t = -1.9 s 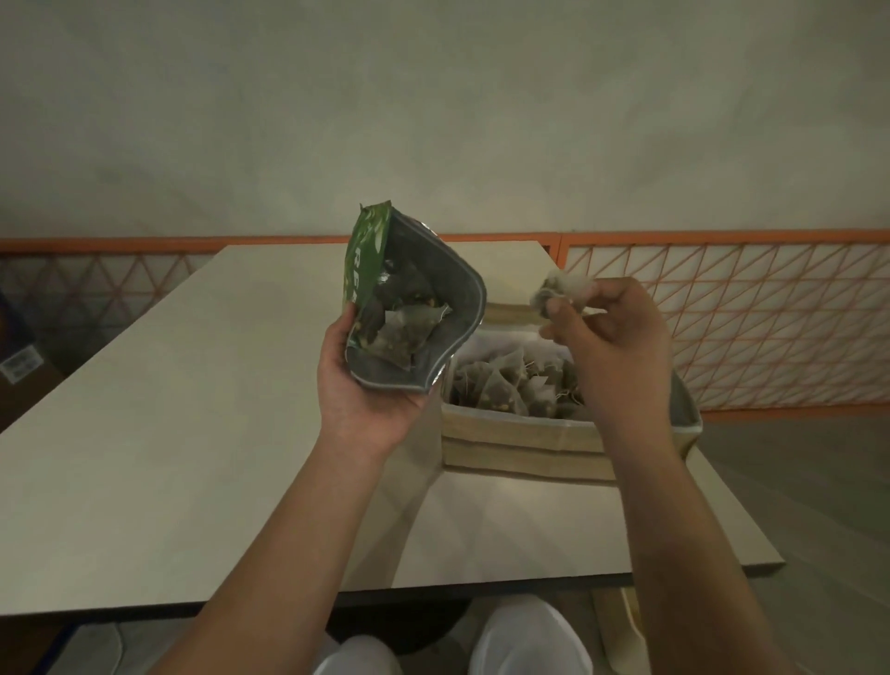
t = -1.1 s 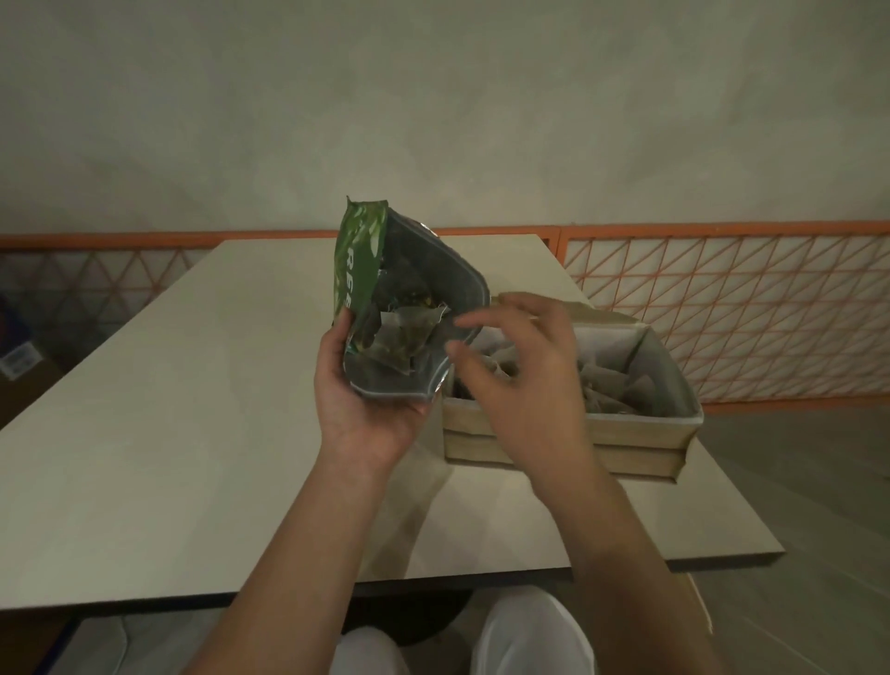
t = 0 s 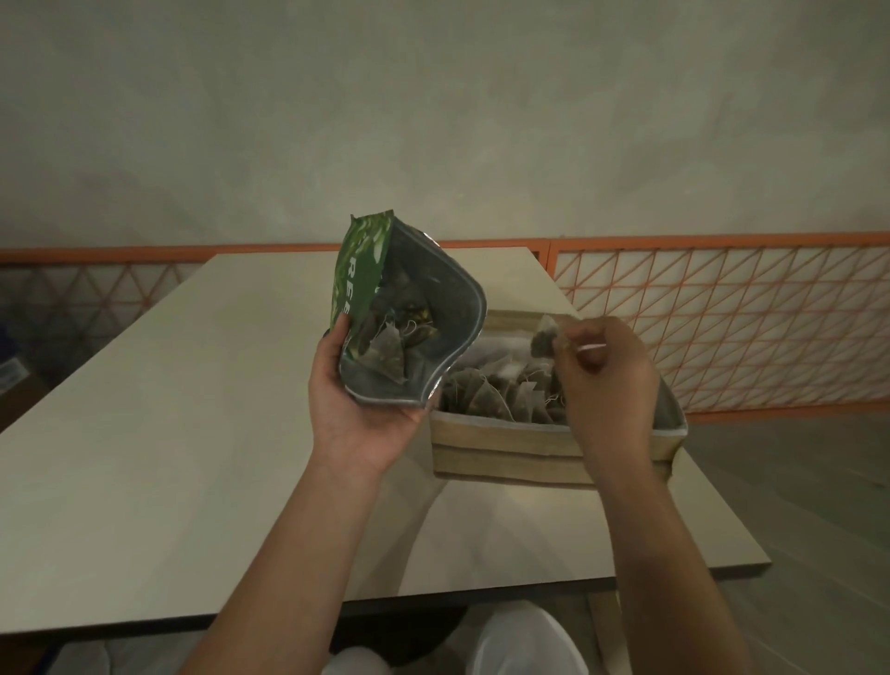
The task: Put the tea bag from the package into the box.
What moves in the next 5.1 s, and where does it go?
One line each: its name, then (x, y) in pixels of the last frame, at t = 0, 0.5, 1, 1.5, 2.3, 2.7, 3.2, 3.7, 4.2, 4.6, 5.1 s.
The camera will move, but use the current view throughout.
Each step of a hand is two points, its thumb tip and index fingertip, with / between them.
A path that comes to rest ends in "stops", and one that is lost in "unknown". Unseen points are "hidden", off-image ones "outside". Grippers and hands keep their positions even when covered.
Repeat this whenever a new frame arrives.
green foil tea pouch: (403, 309) (399, 311) (371, 317) (376, 311) (382, 306) (386, 291) (402, 304) (429, 299) (426, 303) (420, 294) (422, 291)
pyramid tea bag: hidden hidden hidden hidden hidden (373, 354) (447, 282) (630, 374) hidden hidden hidden
pyramid tea bag: hidden hidden hidden hidden hidden hidden hidden hidden hidden (413, 358) (492, 295)
left hand: (362, 313)/(410, 296) (354, 312)/(404, 297) (334, 315)/(393, 302) (343, 306)/(394, 297) (337, 313)/(391, 301) (345, 322)/(397, 309) (357, 308)/(411, 297) (379, 304)/(421, 286) (375, 306)/(423, 292) (375, 312)/(427, 299) (377, 299)/(428, 287)
right hand: (562, 342)/(563, 335) (485, 274)/(485, 236) (377, 248)/(367, 239) (398, 253)/(389, 243) (425, 307)/(423, 291) (365, 349)/(380, 338) (473, 282)/(485, 283) (627, 373)/(636, 369) (574, 379)/(572, 371) (396, 378)/(428, 343) (485, 311)/(494, 307)

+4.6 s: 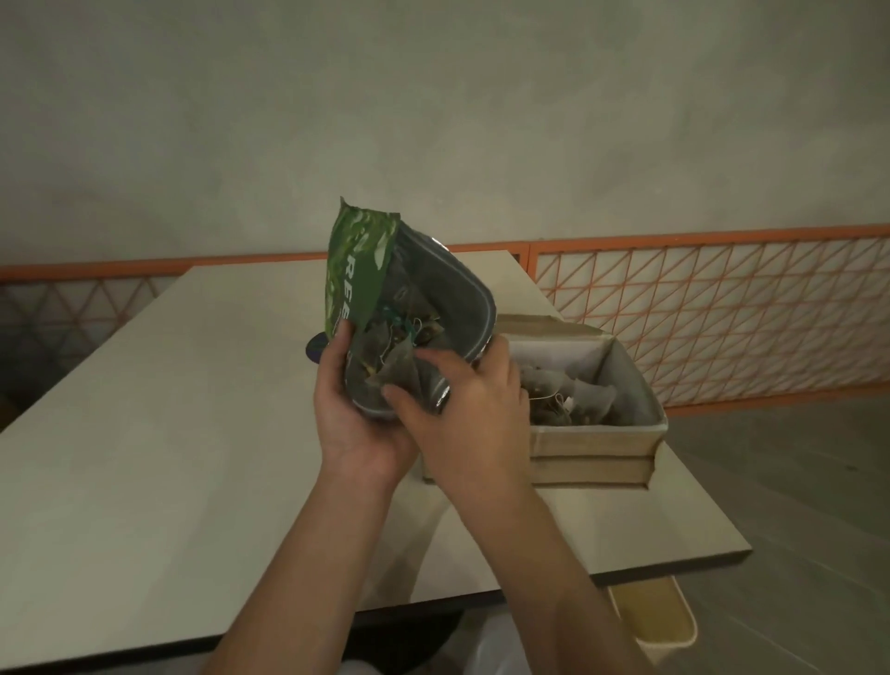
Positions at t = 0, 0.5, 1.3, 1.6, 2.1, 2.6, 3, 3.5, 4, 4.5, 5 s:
green foil tea pouch: (403, 303) (405, 300) (418, 288) (410, 287) (401, 294) (399, 291) (397, 289) (400, 282) (397, 278) (401, 285) (412, 284)
pyramid tea bag: (398, 367) (474, 302) (622, 305) (528, 366) hidden hidden hidden hidden hidden hidden hidden
pyramid tea bag: hidden hidden hidden hidden hidden hidden hidden hidden (424, 329) (456, 318) (583, 271)
left hand: (359, 322)/(410, 307) (360, 309)/(410, 296) (378, 296)/(417, 284) (369, 294)/(406, 282) (363, 299)/(406, 289) (367, 299)/(410, 286) (370, 297)/(413, 287) (361, 289)/(409, 280) (359, 296)/(409, 285) (363, 299)/(405, 290) (369, 294)/(409, 281)
right hand: (382, 388)/(413, 351) (467, 319)/(476, 314) (629, 306)/(645, 307) (525, 351)/(530, 346) (485, 317)/(479, 297) (449, 307)/(456, 303) (454, 250)/(460, 252) (493, 237)/(499, 235) (407, 323)/(417, 306) (432, 326)/(446, 319) (585, 268)/(586, 251)

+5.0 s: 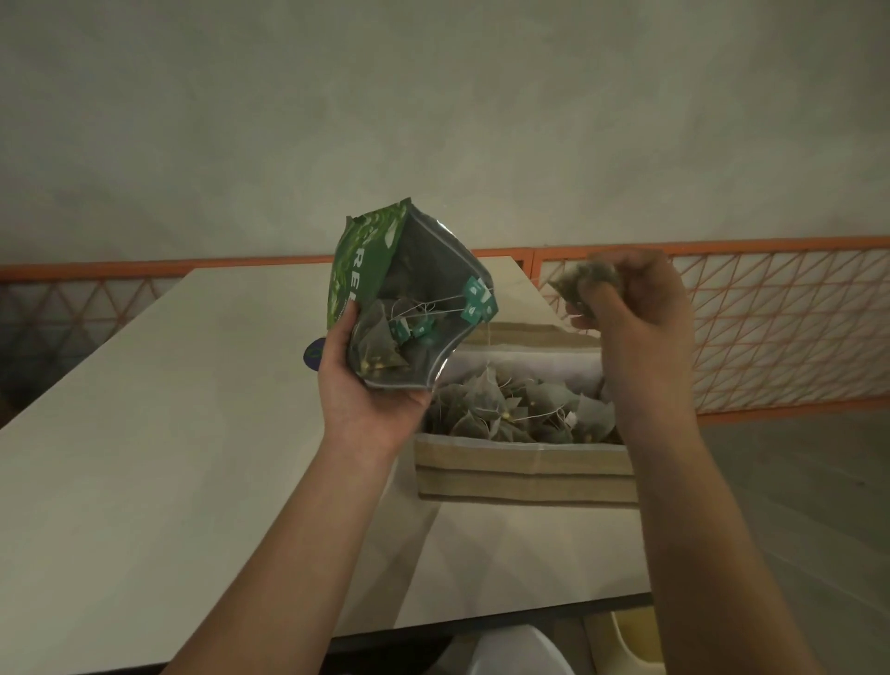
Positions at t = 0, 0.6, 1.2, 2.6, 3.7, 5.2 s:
right hand: (587, 281)/(589, 263) (527, 288)/(527, 279) (564, 298)/(557, 308) (584, 286)/(569, 286) (497, 348)/(501, 322) (460, 361)/(468, 382)

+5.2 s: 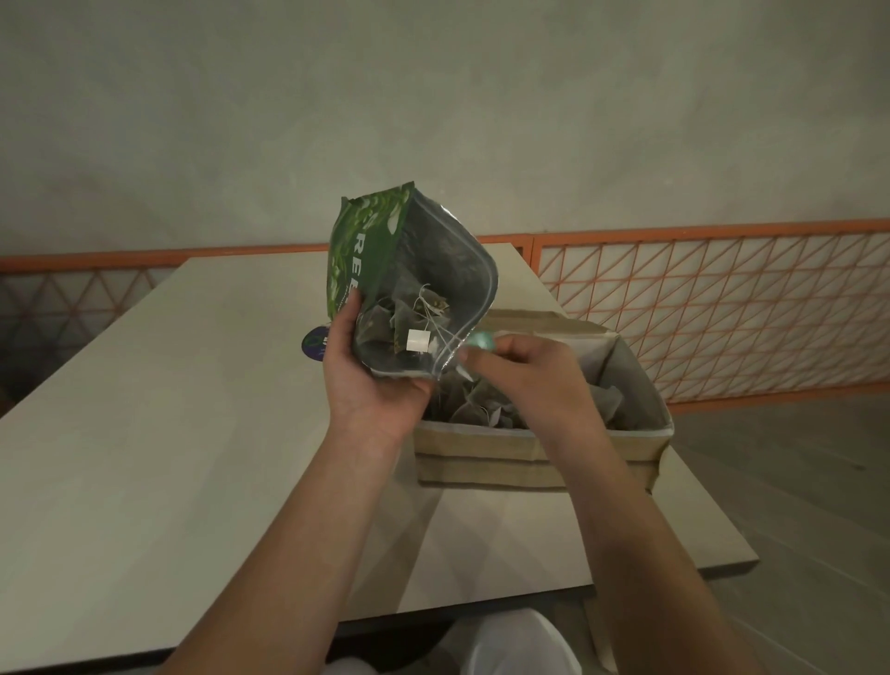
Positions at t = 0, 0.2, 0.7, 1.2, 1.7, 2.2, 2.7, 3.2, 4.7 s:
right hand: (459, 347)/(467, 368) (472, 358)/(477, 364) (483, 368)/(494, 345) (484, 369)/(485, 323) (482, 366)/(478, 323) (497, 348)/(488, 339) (518, 334)/(497, 348) (505, 328)/(506, 350) (459, 349)/(465, 341)

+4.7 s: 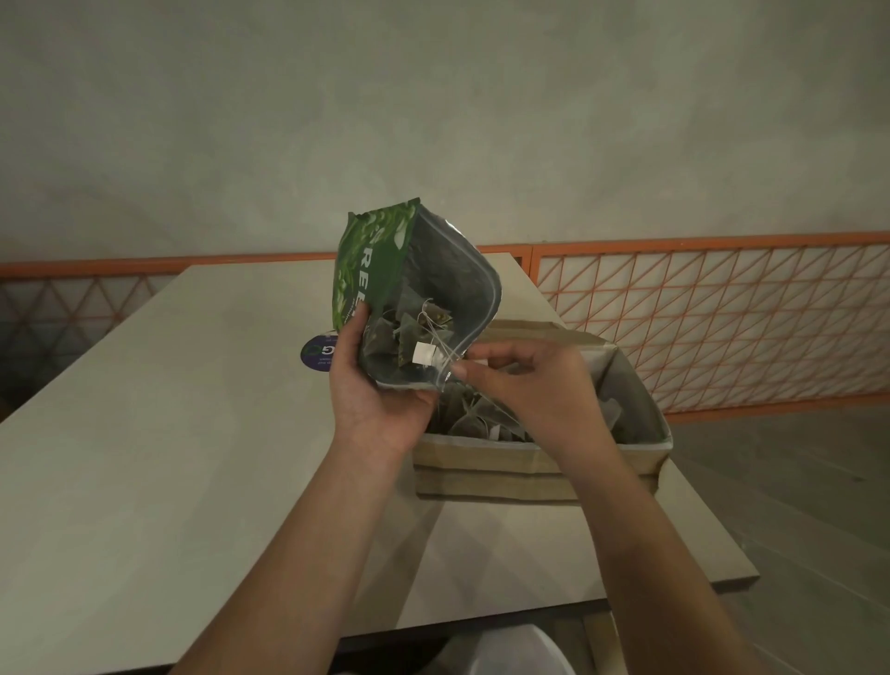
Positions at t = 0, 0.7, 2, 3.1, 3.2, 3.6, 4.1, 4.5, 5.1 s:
green foil tea pouch: (413, 292) (412, 292) (415, 294) (399, 286) stops
pyramid tea bag: hidden hidden hidden hidden hidden hidden (502, 358) (495, 339) hidden
left hand: (372, 307)/(417, 296) (371, 307)/(411, 295) (377, 306)/(415, 295) (361, 302)/(398, 288) (358, 305)/(396, 289) (362, 306)/(404, 292) stops
right hand: (458, 362)/(464, 354) (484, 365)/(473, 349) (506, 341)/(490, 364) (492, 282)/(494, 277) (491, 320)/(495, 299) (458, 369)/(472, 348) (462, 209)/(456, 225) (505, 190)/(492, 208) (446, 321)/(465, 305)

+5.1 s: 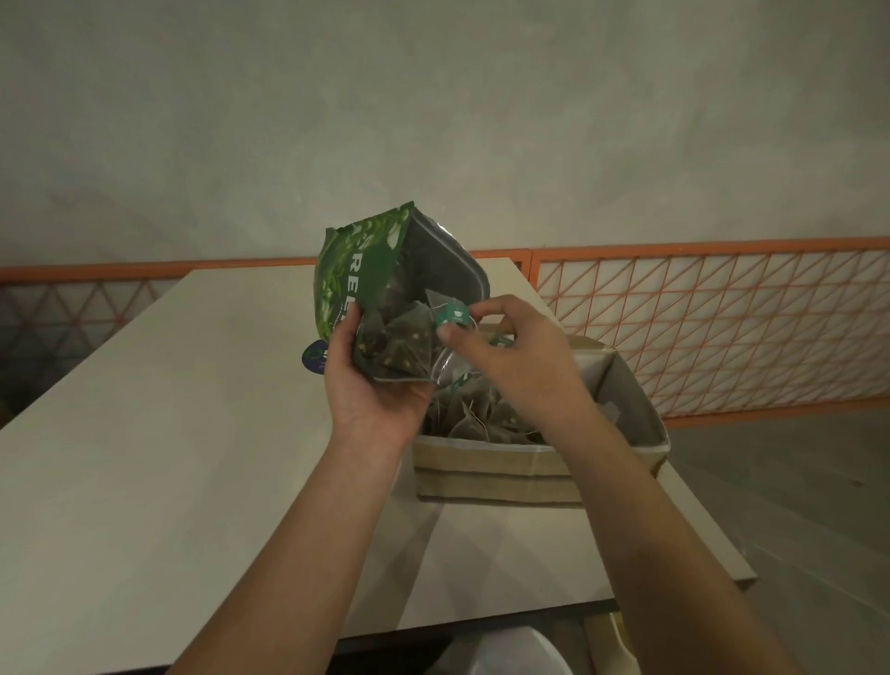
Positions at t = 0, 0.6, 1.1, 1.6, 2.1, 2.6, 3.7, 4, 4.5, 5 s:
pyramid tea bag: (448, 315) (494, 342) (507, 379) (507, 379) hidden hidden hidden hidden hidden hidden
right hand: (446, 325)/(465, 309) (492, 303)/(490, 334) (542, 379)/(521, 358) (500, 379)/(484, 358) (506, 371)/(491, 365) (508, 390)/(498, 351) (528, 380)/(541, 341) (551, 360)/(546, 348) (551, 338)/(553, 332) (463, 362)/(475, 346)

